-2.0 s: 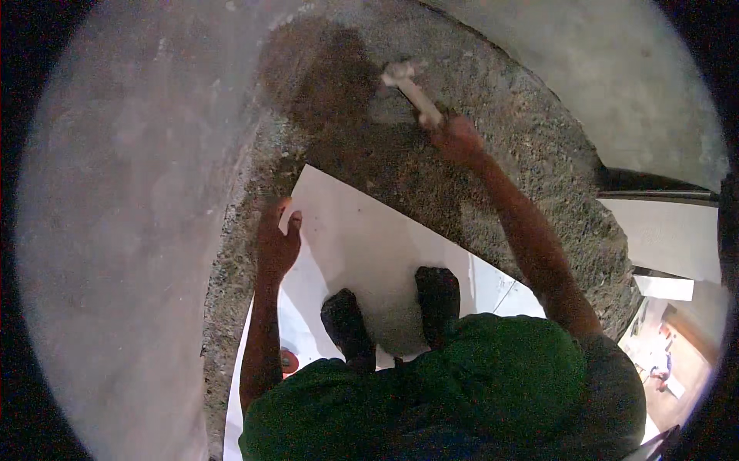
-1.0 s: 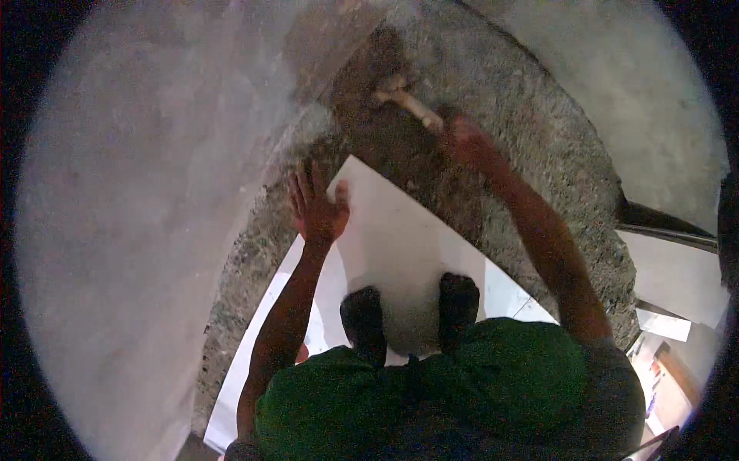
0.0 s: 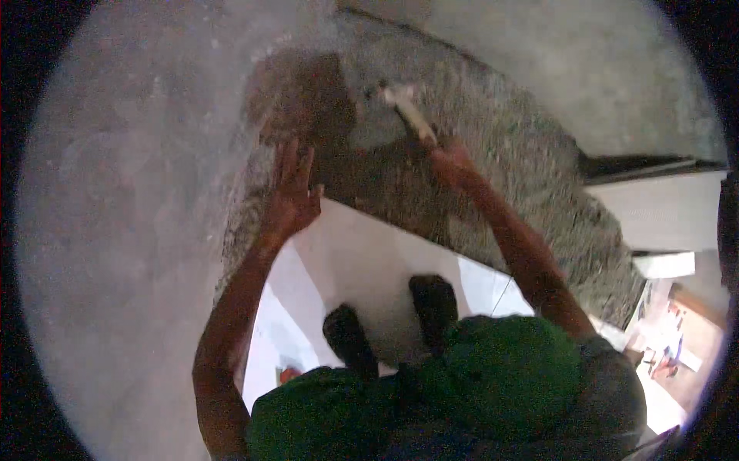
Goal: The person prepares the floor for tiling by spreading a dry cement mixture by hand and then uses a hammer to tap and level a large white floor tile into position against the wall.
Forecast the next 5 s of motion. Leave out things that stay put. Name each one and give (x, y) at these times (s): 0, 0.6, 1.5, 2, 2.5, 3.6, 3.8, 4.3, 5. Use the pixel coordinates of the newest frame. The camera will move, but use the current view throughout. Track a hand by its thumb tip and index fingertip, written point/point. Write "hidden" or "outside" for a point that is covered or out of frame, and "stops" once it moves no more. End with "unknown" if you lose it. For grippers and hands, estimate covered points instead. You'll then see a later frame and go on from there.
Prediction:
hammer with wooden handle: (413, 118) (398, 92) (408, 73) (415, 49) (399, 48) (476, 90) (462, 92) (510, 108) (522, 123)
left hand: (318, 188)/(306, 152) (379, 150)/(353, 125) (388, 147)/(361, 124) (380, 148)/(356, 125) (379, 147)/(352, 126) (387, 148)/(362, 124) (374, 150)/(347, 126) (380, 148)/(351, 125) (383, 148)/(358, 121)
right hand: (422, 147)/(439, 161) (409, 108)/(425, 133) (409, 89)/(416, 103) (411, 69)/(423, 75) (402, 61)/(419, 75) (478, 101)/(492, 99) (475, 114)/(492, 106) (511, 124)/(528, 115) (516, 140)/(522, 138)

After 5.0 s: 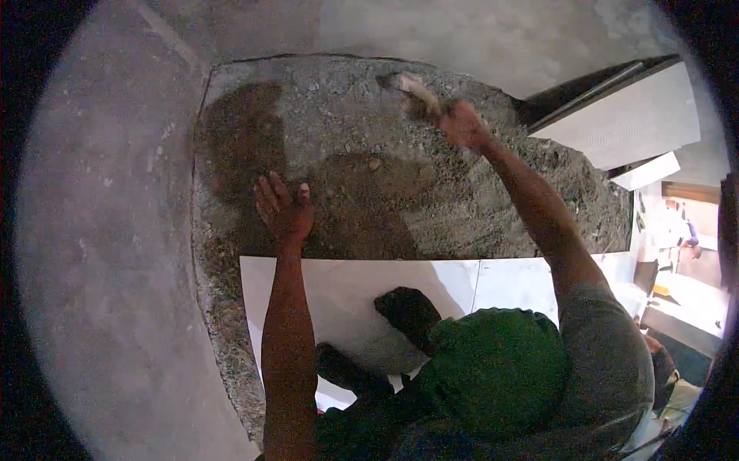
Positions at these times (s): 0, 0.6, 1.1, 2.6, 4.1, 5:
hammer with wooden handle: (428, 99) (413, 119) (436, 181) (300, 105) (236, 94) (223, 67)
left hand: (298, 191)/(264, 176) (291, 193)/(256, 182) (286, 207)/(255, 193) (311, 191)/(269, 178) (303, 199)/(266, 189) (300, 197)/(260, 188)
right hand: (428, 120)/(435, 114) (412, 150)/(422, 148) (438, 207)/(447, 192) (302, 116)/(325, 103) (233, 113)/(243, 124) (212, 84)/(222, 111)

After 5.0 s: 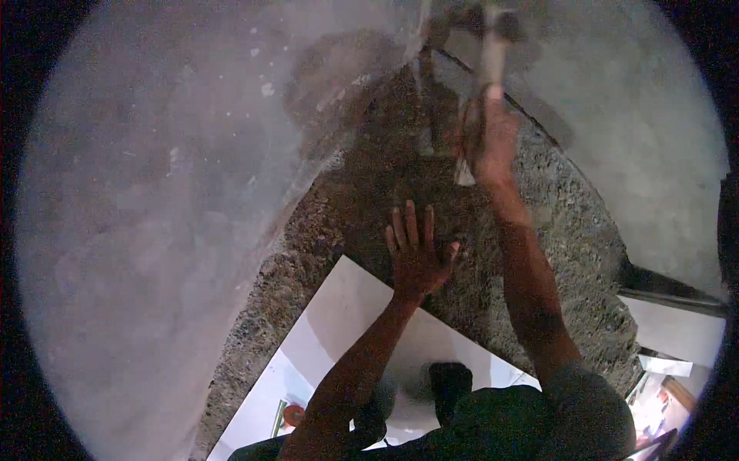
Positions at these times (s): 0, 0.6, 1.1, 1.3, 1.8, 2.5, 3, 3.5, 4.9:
hammer with wooden handle: (493, 76) (521, 67) (480, 152) (485, 184) (494, 184) (495, 180) (493, 181) (494, 178) (389, 155)
left hand: (455, 243)/(426, 206) (456, 243)/(428, 206) (446, 211)/(425, 182) (444, 112)/(434, 82) (458, 88)/(436, 59) (451, 85)/(429, 58) (456, 100)/(448, 78) (440, 119)/(426, 94) (345, 200)/(336, 172)
right hand: (477, 83)/(452, 109) (504, 76)/(476, 104) (484, 166)/(490, 185) (492, 194)/(498, 198) (501, 211)/(507, 195) (498, 192)/(503, 212) (497, 192)/(499, 191) (503, 190)/(511, 180) (392, 174)/(395, 192)

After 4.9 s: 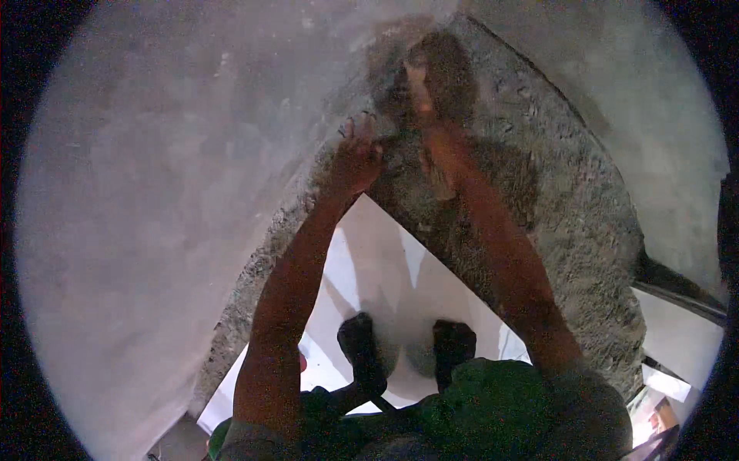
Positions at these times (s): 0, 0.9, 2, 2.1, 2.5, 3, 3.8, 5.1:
hammer with wooden handle: (423, 106) (423, 109) (392, 148) (397, 138) (466, 121) (557, 217) stops
left hand: (377, 147)/(371, 118) (370, 174)/(369, 153) (353, 179)/(349, 157) (355, 171)/(350, 147) (397, 138)/(381, 112) (436, 102)/(412, 77) (435, 88)/(422, 69) (549, 115)/(548, 94)
right hand: (424, 124)/(426, 142) (426, 119)/(429, 139) (401, 154)/(401, 172) (405, 145)/(408, 163) (476, 141)/(465, 160) (558, 234)/(537, 240) (558, 237)/(538, 240) (557, 232)/(533, 235)

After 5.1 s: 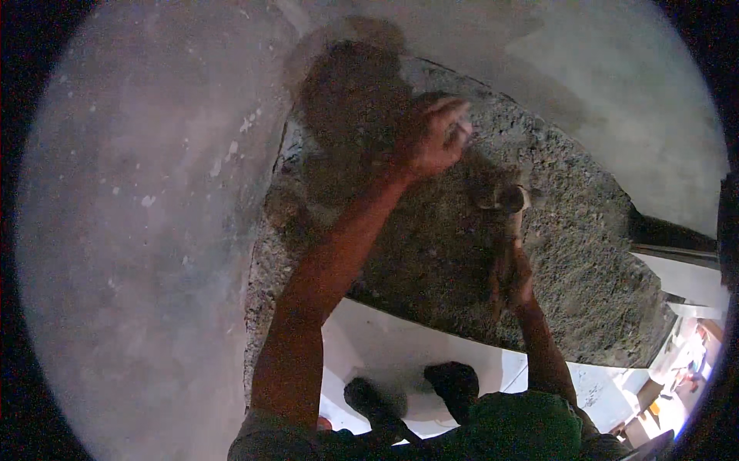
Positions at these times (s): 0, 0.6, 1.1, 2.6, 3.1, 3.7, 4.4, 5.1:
hammer with wooden handle: (514, 226) (508, 221) (504, 220) (496, 250) stops
left hand: (459, 121)/(450, 96) (357, 100)/(342, 79) (375, 137)/(362, 116) (382, 190)/(368, 169) (298, 252)/(294, 233) (342, 243)/(321, 221) (348, 260)/(326, 244) (349, 255)/(329, 241)
right hand: (517, 239)/(493, 250) (516, 244)/(490, 251) (518, 239)/(498, 250) (403, 184)/(405, 137) (502, 191)/(514, 162) (534, 195)/(557, 164) (419, 158)/(416, 125) (531, 169)/(539, 153)

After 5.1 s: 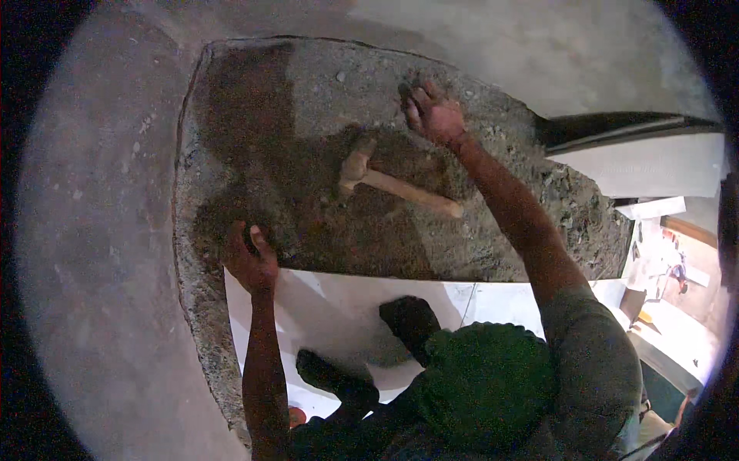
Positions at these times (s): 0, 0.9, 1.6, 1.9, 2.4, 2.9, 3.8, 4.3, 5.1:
hammer with wooden handle: (393, 186) (328, 147) (434, 163) (339, 151) (499, 201) (545, 211) stops
left hand: (257, 229)/(238, 222) (256, 178)/(228, 167) (378, 204)/(359, 179) (229, 198)/(204, 190) (315, 207)/(296, 180) (243, 236)/(219, 211) (431, 377)/(430, 337) (396, 350)/(401, 314) (303, 328)/(308, 293)
right hand: (410, 107)/(414, 91) (347, 166)/(358, 137) (448, 184)/(443, 155) (371, 183)/(379, 162) (507, 233)/(515, 213) (468, 182)/(479, 148) (413, 181)/(407, 146) (438, 90)/(438, 70) (467, 162)/(459, 138)

